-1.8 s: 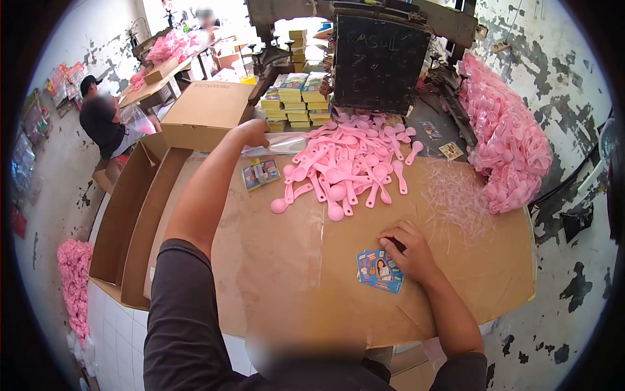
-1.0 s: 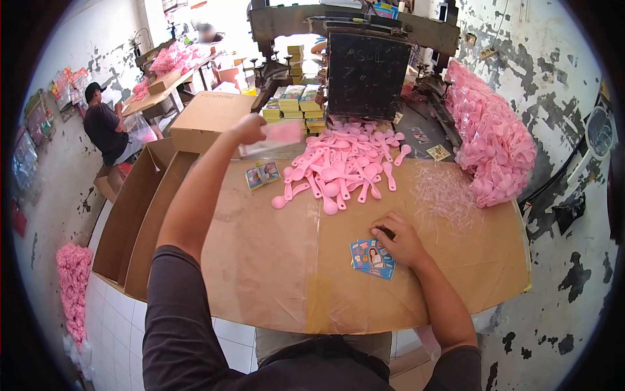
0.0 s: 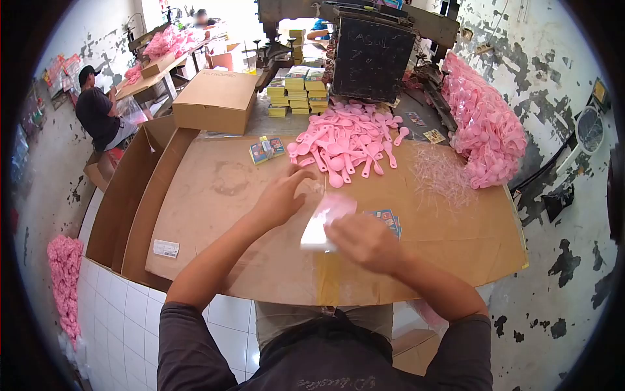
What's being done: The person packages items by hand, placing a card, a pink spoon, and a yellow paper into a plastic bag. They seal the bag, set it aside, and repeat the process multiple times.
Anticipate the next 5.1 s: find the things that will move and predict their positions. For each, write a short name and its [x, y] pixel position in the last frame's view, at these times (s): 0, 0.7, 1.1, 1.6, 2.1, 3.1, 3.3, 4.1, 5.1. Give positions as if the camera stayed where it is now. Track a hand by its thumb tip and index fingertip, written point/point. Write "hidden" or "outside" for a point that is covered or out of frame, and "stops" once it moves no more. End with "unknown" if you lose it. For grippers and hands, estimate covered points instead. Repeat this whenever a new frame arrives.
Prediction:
stack of clear plastic bags: [327, 223] [325, 237] [325, 237] [325, 237] [325, 237] [323, 237] [326, 238] [320, 236] [317, 242]
blue picture card with yellow back: [388, 222] [378, 224] [368, 208] [357, 197] [356, 204] [370, 198] [373, 198] [382, 196] [369, 206]
left hand: [306, 195]/[310, 183] [320, 218]/[313, 214] [318, 208]/[322, 201] [328, 219]/[330, 212] [327, 220]/[329, 220] [324, 212]/[321, 208] [329, 219]/[317, 203] [322, 223]/[317, 212] [321, 216]/[312, 210]
right hand: [341, 241]/[334, 230] [383, 223]/[382, 209] [373, 208]/[370, 199] [363, 194]/[360, 185] [364, 198]/[360, 188] [374, 193]/[371, 186] [377, 192]/[374, 184] [383, 192]/[381, 183] [371, 201]/[369, 192]

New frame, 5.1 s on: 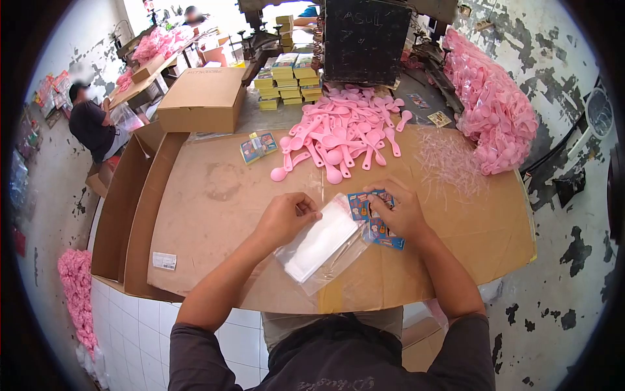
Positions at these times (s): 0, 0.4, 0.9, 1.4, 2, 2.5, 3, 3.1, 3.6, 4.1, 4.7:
clear plastic bag: [324, 237] [323, 233] [322, 236] [324, 233] [318, 234] [322, 239] [316, 249] [316, 235] [324, 240] [319, 249] [320, 233]
blue picture card with yellow back: [371, 205] [362, 205] [357, 213] [330, 225] [321, 230] [324, 239] [319, 249] [320, 234] [329, 242] [322, 252] [320, 232]
pink plastic spoon: [378, 153] [378, 153] [378, 153] [378, 153] [366, 164] [344, 191] [314, 251] [327, 230] [328, 269] [311, 273] [313, 254]
thin adhesive backing strip: hidden hidden hidden hidden hidden hidden hidden hidden [316, 186] [317, 195] [461, 146]
left hand: [319, 218]/[309, 212] [319, 207]/[320, 193] [331, 218]/[331, 195] [330, 216]/[329, 195] [323, 207]/[328, 193] [328, 212]/[333, 202] [323, 212]/[333, 198] [319, 209]/[326, 190] [320, 217]/[327, 198] [324, 226]/[324, 200] [312, 201]/[321, 186]
right hand: [373, 199]/[370, 189] [368, 199]/[364, 190] [365, 206]/[361, 190] [350, 213]/[345, 204] [368, 170]/[366, 150] [345, 198]/[353, 154] [339, 216]/[330, 210] [339, 214]/[332, 206] [338, 187]/[338, 175] [330, 203]/[325, 188] [466, 161]/[466, 139]

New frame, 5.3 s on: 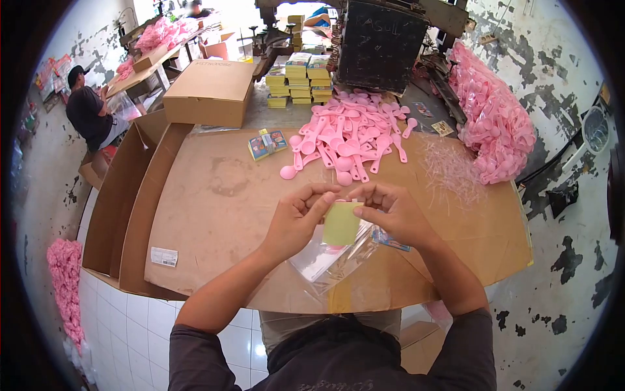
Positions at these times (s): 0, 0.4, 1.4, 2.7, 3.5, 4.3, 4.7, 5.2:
stack of clear plastic bags: [324, 249] [324, 249] [324, 249] [324, 249] [348, 233] [334, 244] stops
clear plastic bag: [341, 226] [352, 227] [355, 230] [127, 174] hidden hidden hidden hidden
blue picture card with yellow back: [341, 224] [352, 225] [355, 228] [127, 174] hidden hidden hidden hidden
pink plastic spoon: [337, 246] [352, 248] [355, 253] hidden hidden hidden hidden hidden
clear plastic bag: hidden hidden hidden hidden [348, 230] [344, 224] [335, 232] [336, 234]
blue picture card with yellow back: [393, 239] [393, 239] [393, 239] [394, 229] [394, 215] [377, 215] [366, 208] [380, 209]
left hand: [332, 199]/[338, 188] [341, 210]/[347, 199] [334, 209]/[346, 199] [250, 156]/[253, 144] [363, 246]/[353, 228] [355, 226]/[351, 220] [346, 214]/[337, 188] [349, 219]/[342, 186]
right hand: [356, 213]/[349, 199] [368, 207]/[360, 201] [374, 208]/[366, 204] [410, 221]/[409, 205] [407, 212]/[409, 207] [388, 214]/[383, 206] [379, 204]/[373, 193] [389, 200]/[381, 191]

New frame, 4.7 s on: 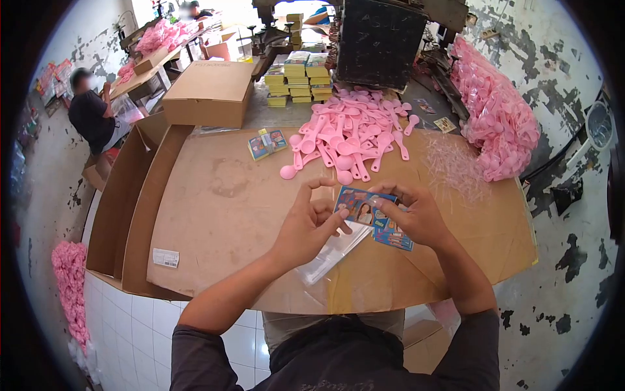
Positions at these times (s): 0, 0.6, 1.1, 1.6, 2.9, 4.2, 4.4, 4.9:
blue picture card with yellow back: [364, 208] [378, 210] [375, 211] [370, 222] [370, 224] [336, 223] [330, 219] [333, 230]
pink plastic spoon: [400, 145] [400, 145] [400, 145] [400, 145] [400, 145] [401, 142] [409, 132] [372, 198]
left hand: [345, 214]/[336, 188] [348, 219]/[341, 185] [347, 218]/[338, 185] [348, 221]/[342, 186] [346, 223]/[343, 192] [340, 212]/[342, 192] [336, 205]/[336, 188] [343, 215]/[346, 198]
right hand: [378, 203]/[373, 192] [389, 199]/[381, 190] [387, 200]/[381, 191] [384, 211]/[376, 205] [382, 210]/[374, 204] [403, 151]/[406, 142] [421, 140]/[423, 135] [399, 184]/[390, 178]

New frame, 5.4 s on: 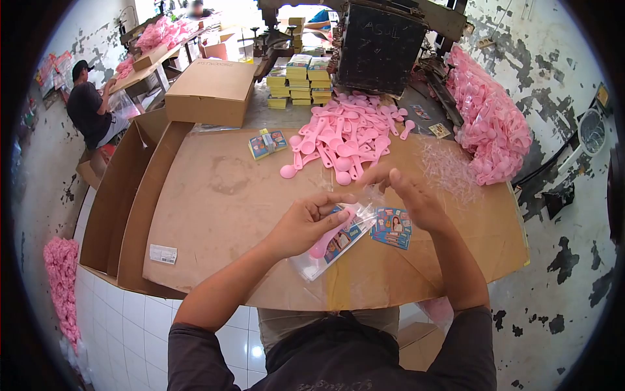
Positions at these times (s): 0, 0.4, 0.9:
pink plastic spoon: [330, 235] [358, 229] hidden
right hand: [378, 189]/[369, 180] [373, 208]/[370, 198] [371, 186]/[374, 173]

